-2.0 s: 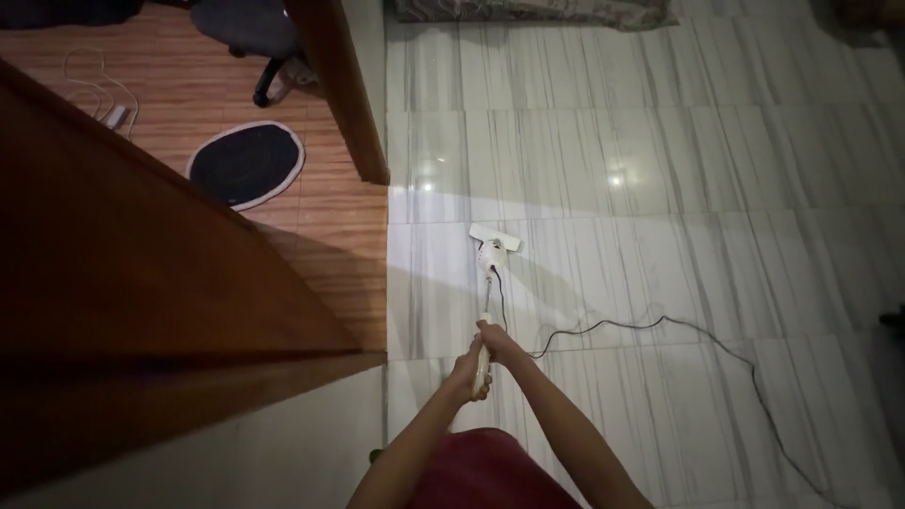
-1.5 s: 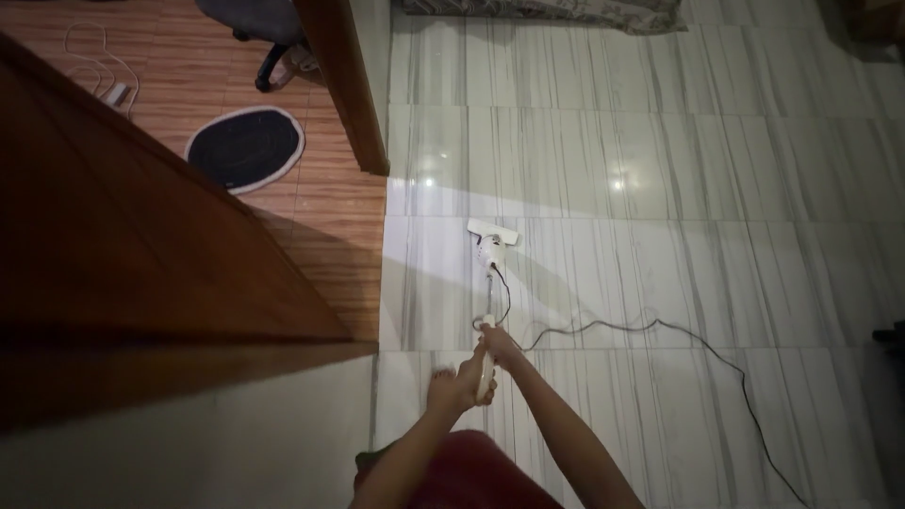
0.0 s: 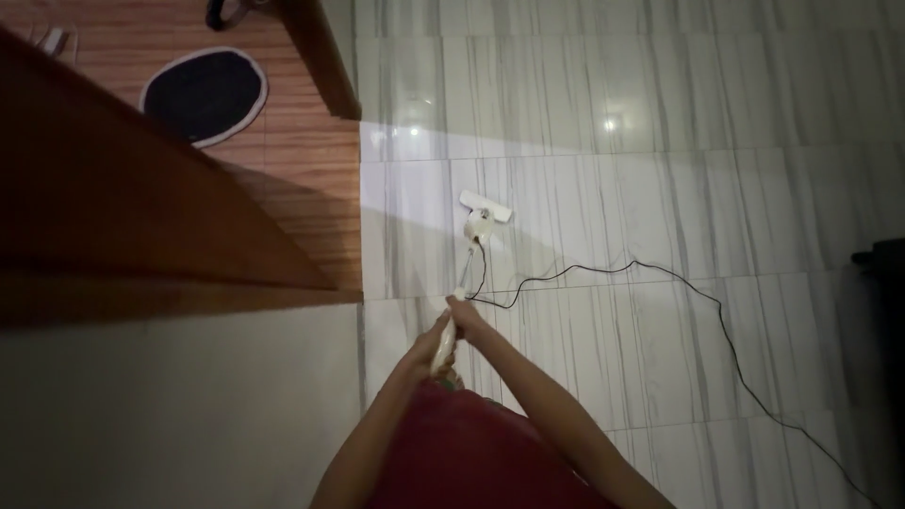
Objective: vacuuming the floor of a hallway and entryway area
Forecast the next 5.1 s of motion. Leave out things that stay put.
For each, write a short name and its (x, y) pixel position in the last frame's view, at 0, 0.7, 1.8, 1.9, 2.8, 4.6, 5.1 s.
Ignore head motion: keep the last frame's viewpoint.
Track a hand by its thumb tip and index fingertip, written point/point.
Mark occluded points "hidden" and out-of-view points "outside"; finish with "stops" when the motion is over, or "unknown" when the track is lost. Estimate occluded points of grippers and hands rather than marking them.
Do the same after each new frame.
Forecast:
white corded stick vacuum cleaner: (475, 238) (504, 179) (476, 304) (476, 298) (479, 262) (604, 433) (580, 396)
left hand: (445, 309)/(454, 341) (491, 243)/(500, 276) (486, 390)/(485, 414) (482, 396)/(483, 399) (484, 382)/(477, 387) outside/(501, 508) outside/(522, 504)
right hand: (448, 296)/(445, 307) (492, 239)/(487, 254) (489, 350)/(496, 343) (491, 338)/(501, 326) (519, 378)/(524, 385) (497, 498)/(494, 491) (521, 447)/(517, 437)

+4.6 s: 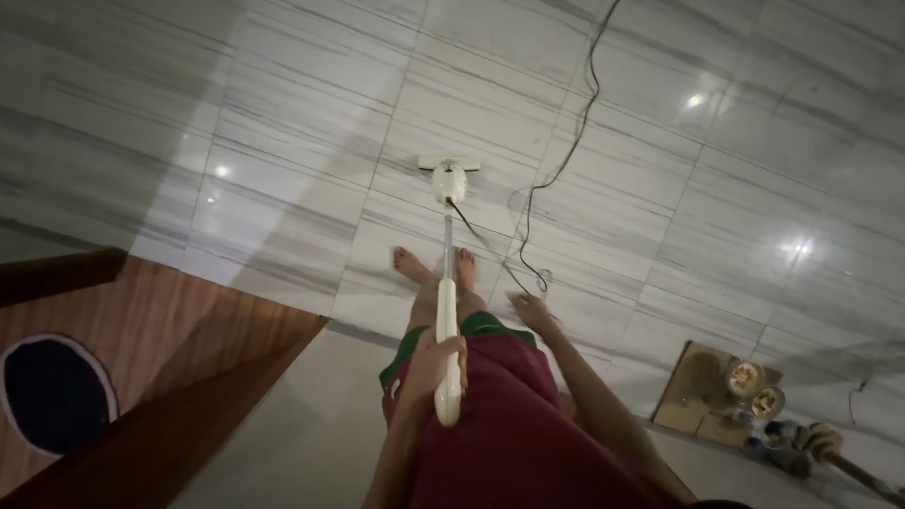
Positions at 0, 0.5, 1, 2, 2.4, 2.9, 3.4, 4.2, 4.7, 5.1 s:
white corded stick vacuum cleaner: (450, 202) (412, 205) (366, 227) (266, 167) (221, 134) (174, 92) (215, 104) (351, 199) (363, 206) (313, 147)
left hand: (463, 340)/(460, 343) (476, 319)/(474, 317) (469, 283)/(472, 280) (333, 187)/(373, 189) (296, 152)/(333, 151) (244, 97)/(286, 95) (292, 115)/(322, 118) (416, 268)/(451, 273) (413, 265)/(452, 278) (376, 193)/(395, 195)
right hand: (514, 300)/(513, 295) (439, 286)/(434, 282) (432, 273)/(432, 252) (338, 187)/(345, 193) (307, 156)/(316, 163) (266, 117)/(275, 120) (321, 134)/(327, 138) (422, 254)/(427, 257) (423, 265)/(400, 238) (388, 204)/(385, 194)

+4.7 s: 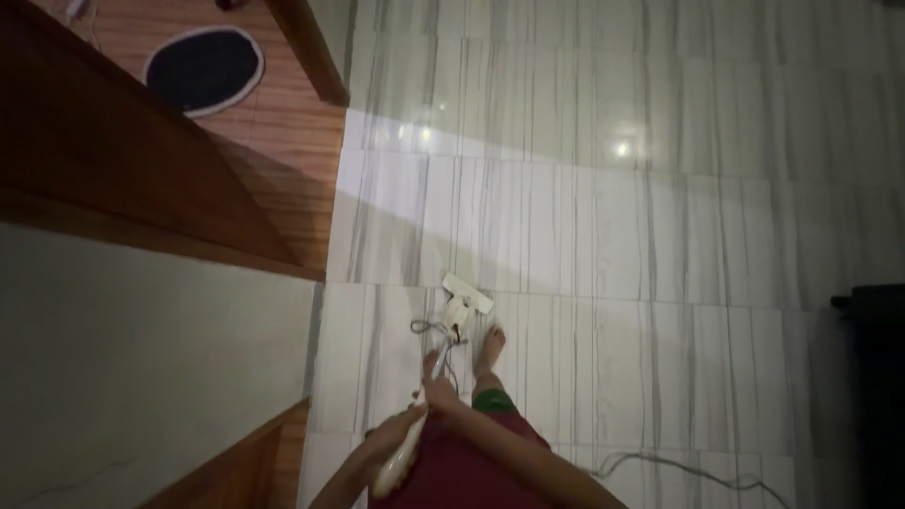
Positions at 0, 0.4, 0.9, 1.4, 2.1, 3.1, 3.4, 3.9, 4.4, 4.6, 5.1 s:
white corded stick vacuum cleaner: (454, 325) (490, 276) (529, 220) (542, 191) (536, 238) (508, 303) (522, 274) (549, 216) (568, 213) (569, 234) (543, 299)
left hand: (423, 401)/(420, 439) (473, 350)/(474, 361) (525, 266)/(538, 284) (542, 240)/(538, 259) (564, 327)/(558, 344) (523, 394)/(517, 394) (534, 369)/(531, 362) (550, 285)/(545, 291) (591, 299)/(574, 294) (597, 329)/(576, 323) (543, 428)/(535, 416)
right hand: (413, 383)/(432, 353) (459, 339)/(465, 332) (529, 277)/(520, 292) (542, 245)/(541, 254) (559, 329)/(555, 347) (524, 398)/(520, 416) (521, 386)/(520, 386) (534, 300)/(543, 304) (568, 304)/(578, 311) (574, 343)/(585, 343) (539, 413)/(535, 430)

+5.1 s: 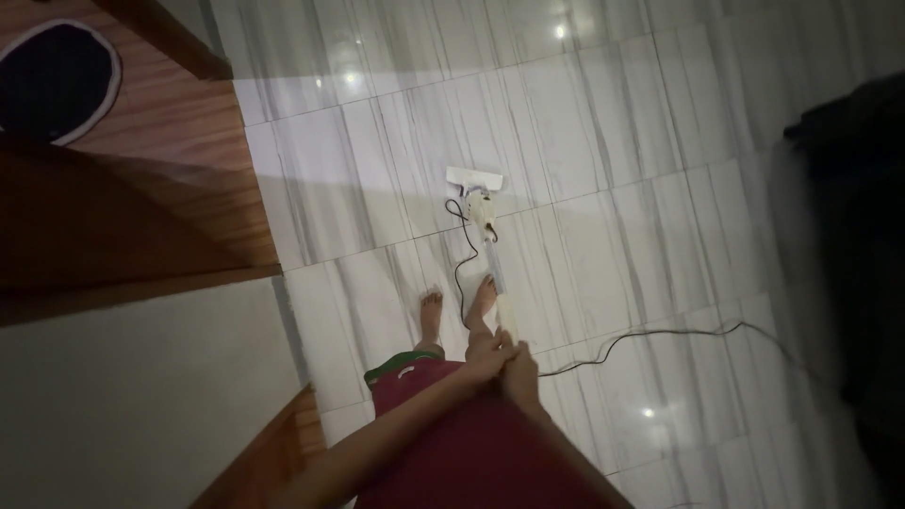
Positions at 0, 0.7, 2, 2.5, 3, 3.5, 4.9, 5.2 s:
white corded stick vacuum cleaner: (485, 223) (480, 186) (482, 163) (440, 185) (473, 138) (499, 86) (456, 95) (513, 85)
left hand: (517, 347)/(510, 338) (496, 286)/(487, 266) (471, 256)/(488, 276) (387, 271)/(400, 299) (428, 209)/(434, 214) (456, 152)/(468, 187) (361, 98)/(351, 139) (439, 104)/(428, 139)
right hand: (506, 337)/(509, 352) (485, 279)/(489, 293) (477, 264)/(479, 275) (396, 278)/(392, 300) (438, 225)/(434, 249) (461, 167)/(458, 191) (368, 127)/(351, 141) (441, 127)/(427, 144)

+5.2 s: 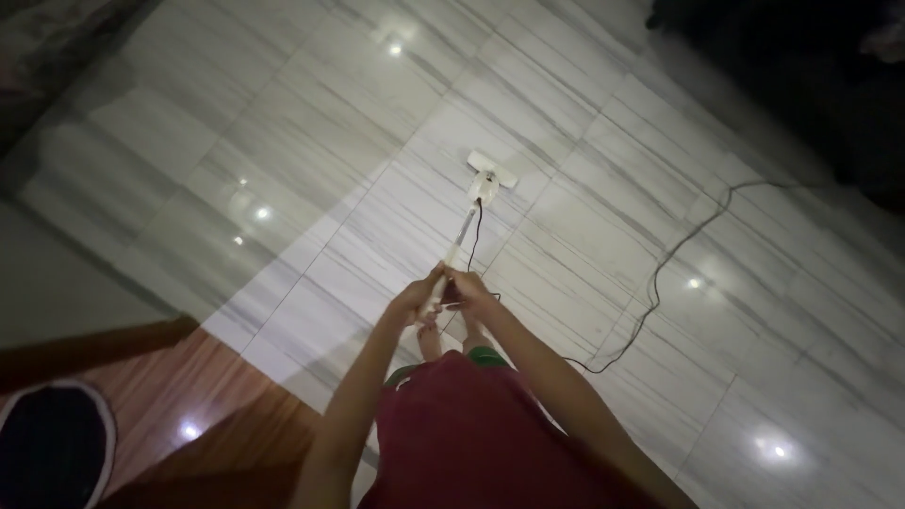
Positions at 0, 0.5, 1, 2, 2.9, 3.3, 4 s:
white corded stick vacuum cleaner: (478, 199) (467, 221) (429, 260) (557, 159) (595, 220) (588, 183) (605, 112)
left hand: (441, 264)/(450, 293) (415, 299)/(435, 321) (337, 332)/(342, 370) (525, 221)/(529, 255) (597, 305)/(605, 310) (600, 266)/(617, 290) (614, 184)/(628, 206)
right hand: (444, 268)/(440, 286) (423, 305)/(421, 321) (342, 336)/(338, 359) (516, 226)/(513, 248) (590, 310)/(593, 331) (581, 270)/(574, 285) (606, 186)/(606, 211)

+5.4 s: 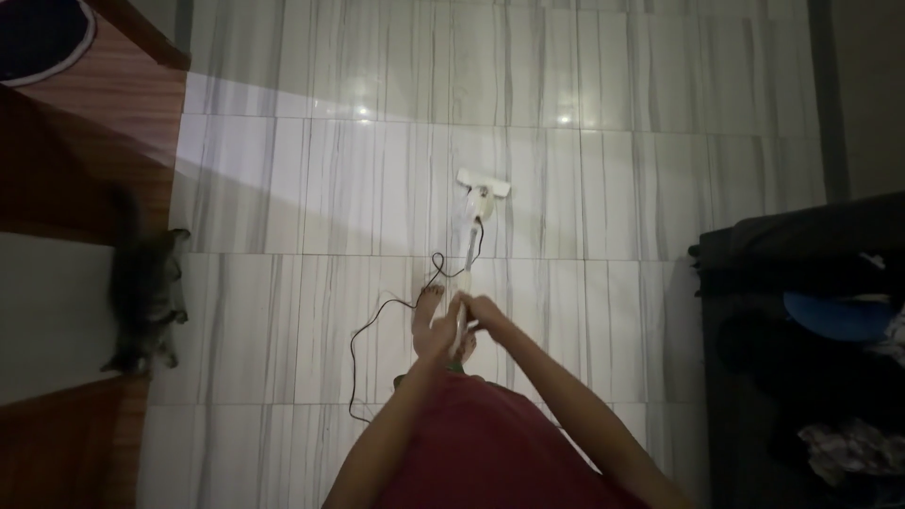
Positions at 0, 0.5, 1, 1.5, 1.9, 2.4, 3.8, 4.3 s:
white corded stick vacuum cleaner: (477, 218) (475, 253) (481, 237) (489, 164) (489, 134) (470, 208) (500, 136) (481, 168)
left hand: (456, 296)/(438, 287) (467, 336)/(489, 355) (488, 323)/(510, 337) (485, 232)/(502, 259) (478, 209)/(498, 237) (436, 291)/(461, 310) (474, 204)/(472, 228) (430, 241)/(427, 271)
right hand: (459, 294)/(458, 317) (476, 331)/(474, 358) (499, 316)/(494, 336) (492, 237)/(490, 262) (486, 202)/(484, 230) (441, 292)/(437, 311) (469, 200)/(472, 219) (429, 241)/(427, 260)

